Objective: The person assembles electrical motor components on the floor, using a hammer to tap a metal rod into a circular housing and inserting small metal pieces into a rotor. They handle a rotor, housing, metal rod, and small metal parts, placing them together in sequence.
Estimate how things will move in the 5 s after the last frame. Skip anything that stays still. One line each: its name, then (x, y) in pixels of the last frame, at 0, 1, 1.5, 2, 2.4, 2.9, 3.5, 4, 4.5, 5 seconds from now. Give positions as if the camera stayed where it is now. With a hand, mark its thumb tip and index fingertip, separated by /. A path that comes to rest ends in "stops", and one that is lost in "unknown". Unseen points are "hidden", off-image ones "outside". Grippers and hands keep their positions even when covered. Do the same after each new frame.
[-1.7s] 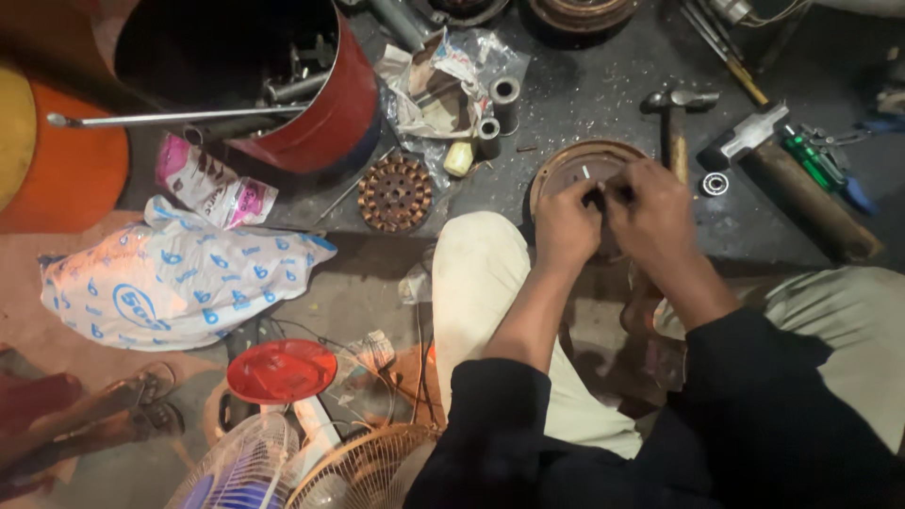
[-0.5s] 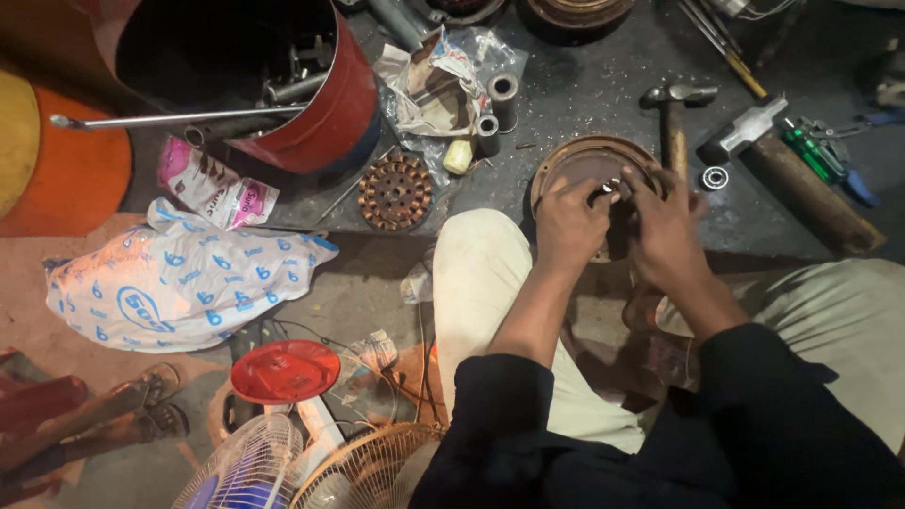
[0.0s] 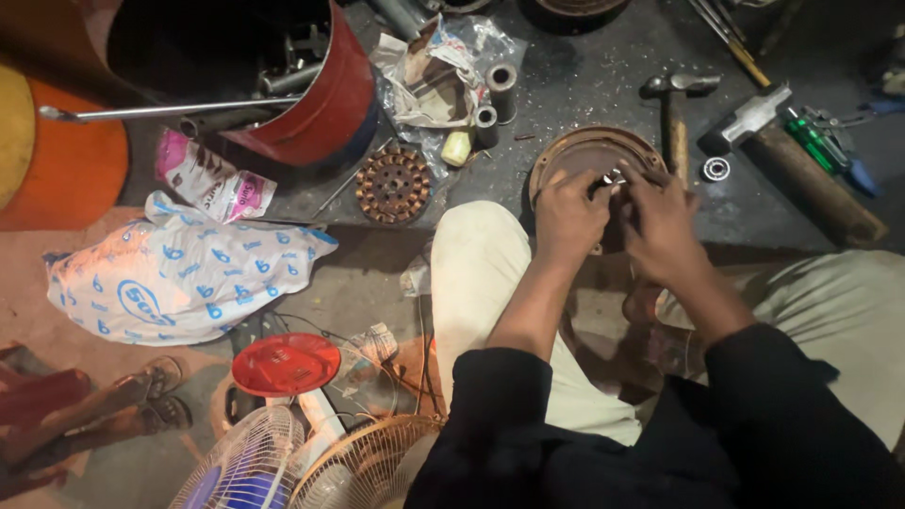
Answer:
metal bearing puller: (611, 181) (602, 179) (599, 178) (592, 174) (590, 178) (588, 180) (580, 176) (584, 178) (583, 187) (580, 188)
left hand: (610, 186)/(600, 177) (610, 181)/(597, 175) (609, 176)/(594, 180) (603, 171)/(588, 174) (602, 174)/(587, 176) (602, 175)/(586, 179) (583, 226)/(564, 181) (575, 213)/(568, 180) (582, 213)/(567, 172) (590, 218)/(566, 174)
right hand: (627, 221)/(623, 168) (608, 245)/(613, 220) (622, 238)/(626, 209) (627, 218)/(626, 181) (622, 217)/(624, 184) (590, 239)/(598, 217) (603, 185)/(585, 152) (606, 181)/(589, 157) (593, 196)/(592, 169) (710, 184)/(736, 144)

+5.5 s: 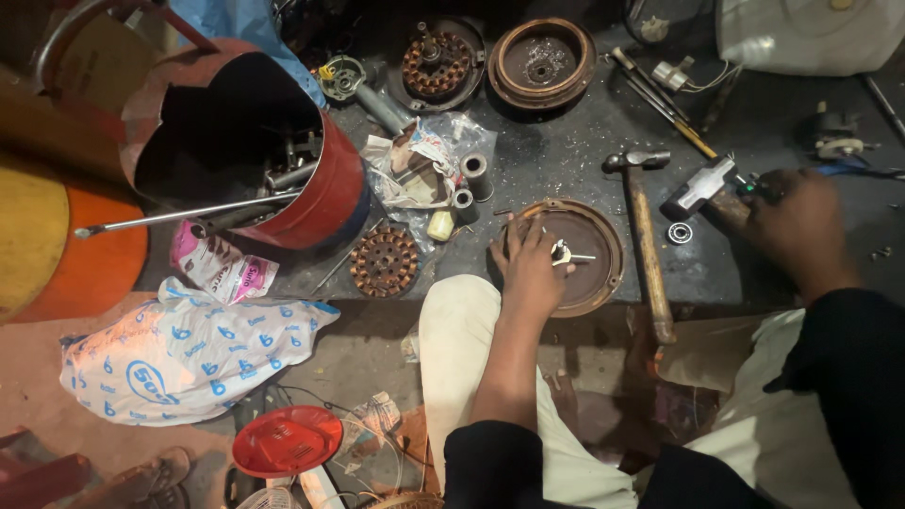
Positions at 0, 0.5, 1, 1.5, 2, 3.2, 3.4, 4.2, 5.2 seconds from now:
green-handled screwdriver: hidden hidden hidden (879, 175) (606, 309) (598, 295) (597, 301) (494, 235) (619, 209)
left hand: (570, 269)/(552, 236) (571, 268)/(526, 222) (570, 278)/(532, 230) (567, 279)/(549, 249) (562, 276)/(554, 243) (557, 276)/(547, 251) (556, 276)/(546, 251) (573, 262)/(562, 233) (570, 279)/(570, 248)
right hand: (741, 202)/(765, 183) (776, 195)/(793, 174) (875, 138)/outside (865, 194)/(836, 181) (616, 337)/(608, 299) (601, 326)/(600, 290) (593, 313)/(601, 287) (493, 236)/(481, 218) (635, 168)/(662, 142)

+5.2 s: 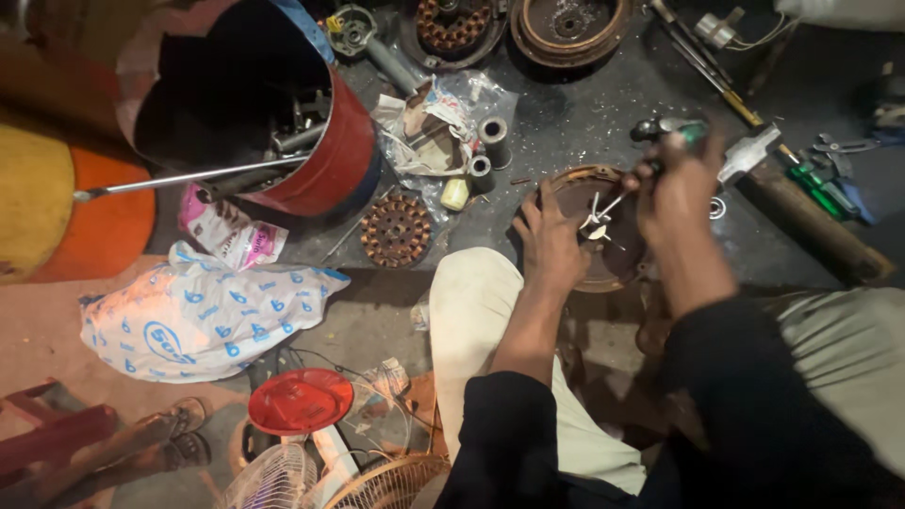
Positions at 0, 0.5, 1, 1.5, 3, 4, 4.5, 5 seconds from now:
rusty brown fan motor cover: (597, 226) (609, 228) (605, 227) (609, 227) (624, 232) stops
metal bearing puller: (594, 226) (601, 227) (597, 227) hidden (614, 232) (603, 221) (581, 224) (530, 217)
green-handled screwdriver: (643, 180) (566, 239) (655, 266) (524, 173) (715, 234) (709, 203) (673, 222) (794, 165)
left hand: (585, 253)/(588, 220) (607, 248)/(601, 212) (601, 250)/(595, 219) (593, 246)/(589, 214) (619, 257)/(612, 224) (624, 229)/(620, 206) (600, 224)/(596, 214) (504, 175)/(516, 180)
right hand: (665, 136)/(697, 107) (486, 290)/(497, 270) (648, 324)/(664, 301) (521, 177)/(503, 155) (707, 260)/(712, 240) (720, 201)/(738, 193) (693, 226)/(702, 220) (817, 191)/(827, 184)

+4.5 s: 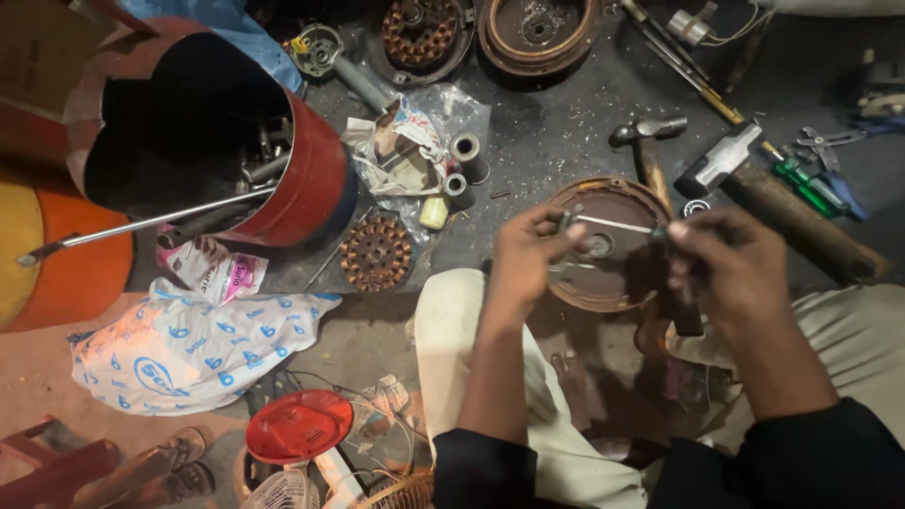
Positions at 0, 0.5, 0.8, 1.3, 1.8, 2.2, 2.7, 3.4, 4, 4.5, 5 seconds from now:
rusty brown fan motor cover: (604, 243) (604, 243) (604, 243) (604, 243) (620, 244) (597, 237) (579, 206) (789, 69) stops
metal bearing puller: (568, 230) (517, 225) (559, 217) (544, 120) (265, 164) stops
green-handled screwdriver: (658, 232) (779, 162) (779, 126) (777, 6) stops
maroon fan housing with rusty interior: (537, 31) (537, 31) (537, 31) (537, 31) (537, 31) (537, 31) (537, 31) (537, 31) (559, 107) (570, 176) (569, 176)
copper-coloured rotor ring: (539, 21) (539, 21) (539, 21) (539, 21) (539, 21) (539, 21) (539, 21) (539, 21) (568, 97) (615, 119) (613, 73)
left hand: (586, 232)/(581, 221) (485, 188)/(497, 192) (522, 190)/(534, 188) (518, 185)/(525, 183) (566, 242)/(543, 236) (553, 244)/(536, 232) (543, 213)/(531, 203) (525, 199)/(523, 197) (540, 199)/(536, 199) (542, 206)/(516, 198) (540, 198)/(518, 192)
right hand: (681, 228)/(690, 222) (805, 185)/(814, 177) (632, 263)/(644, 215) (550, 155)/(557, 110) (660, 281)/(676, 267) (646, 285)/(657, 272) (602, 259)/(610, 229) (690, 148)/(695, 94) (556, 167)/(566, 143) (639, 117)/(642, 97) (585, 108)/(597, 51)

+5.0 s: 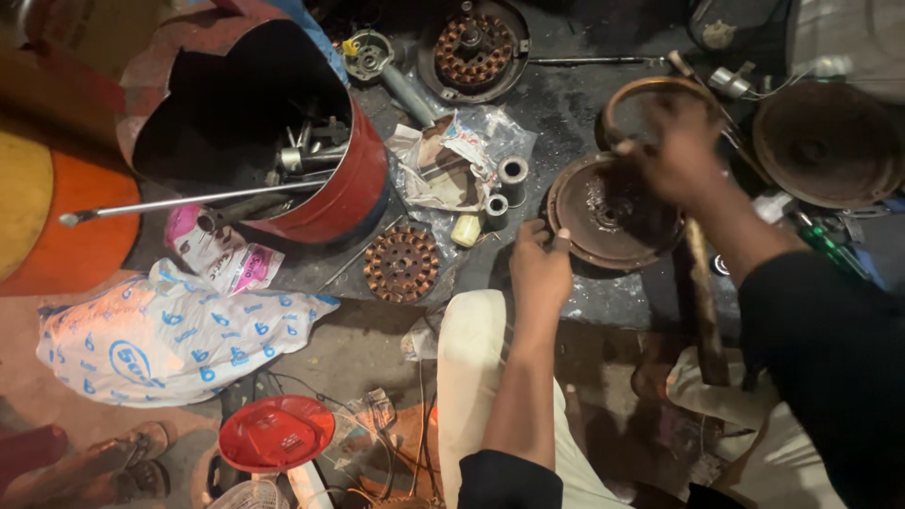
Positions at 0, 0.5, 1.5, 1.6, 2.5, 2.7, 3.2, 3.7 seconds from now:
maroon fan housing with rusty interior: (614, 212) (620, 197) (614, 265) (609, 262) (585, 245) (585, 245) (613, 262) (611, 260)
copper-coloured rotor ring: (658, 120) (651, 96) stops
wooden-handled ball-peen hammer: (699, 262) (699, 262) (699, 262) (699, 262) (705, 248) stops
left hand: (564, 229)/(541, 221) (537, 218)/(524, 213) (543, 215)/(538, 216) (543, 213)/(538, 214) (549, 233)/(525, 219) (542, 240)/(519, 222) (541, 247)/(527, 220) (549, 260)/(538, 246)
right hand: (618, 150)/(637, 97) (611, 246)/(604, 228) (687, 270)/(679, 260) (671, 273)/(671, 258) (672, 316)/(700, 275) (673, 314)/(699, 270) (678, 309)/(708, 263) (680, 308)/(709, 264)

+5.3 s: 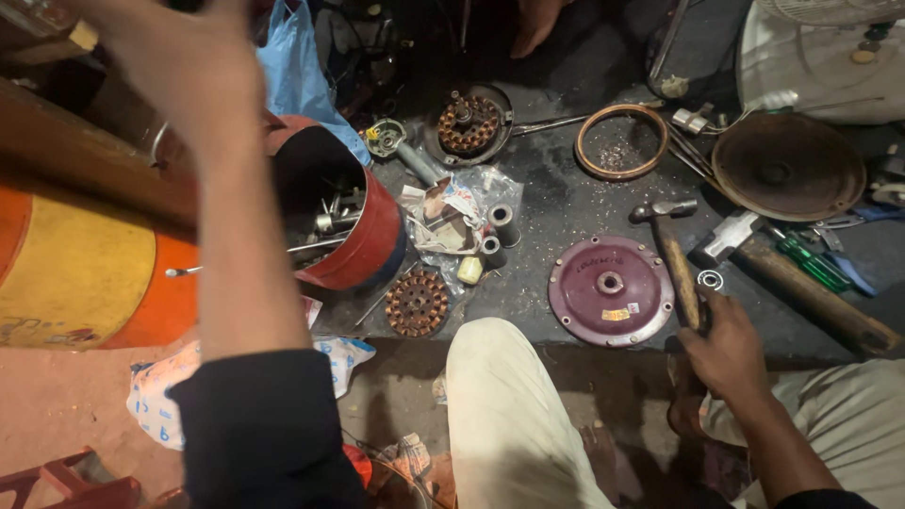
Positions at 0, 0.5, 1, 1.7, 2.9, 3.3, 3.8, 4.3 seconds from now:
left hand: outside (601, 329)/(612, 284) (609, 313)/(604, 276) (608, 310)/(587, 262) (618, 329)/(623, 278) (638, 392)/(635, 369) (617, 362)/(602, 302) (638, 363)/(627, 350)

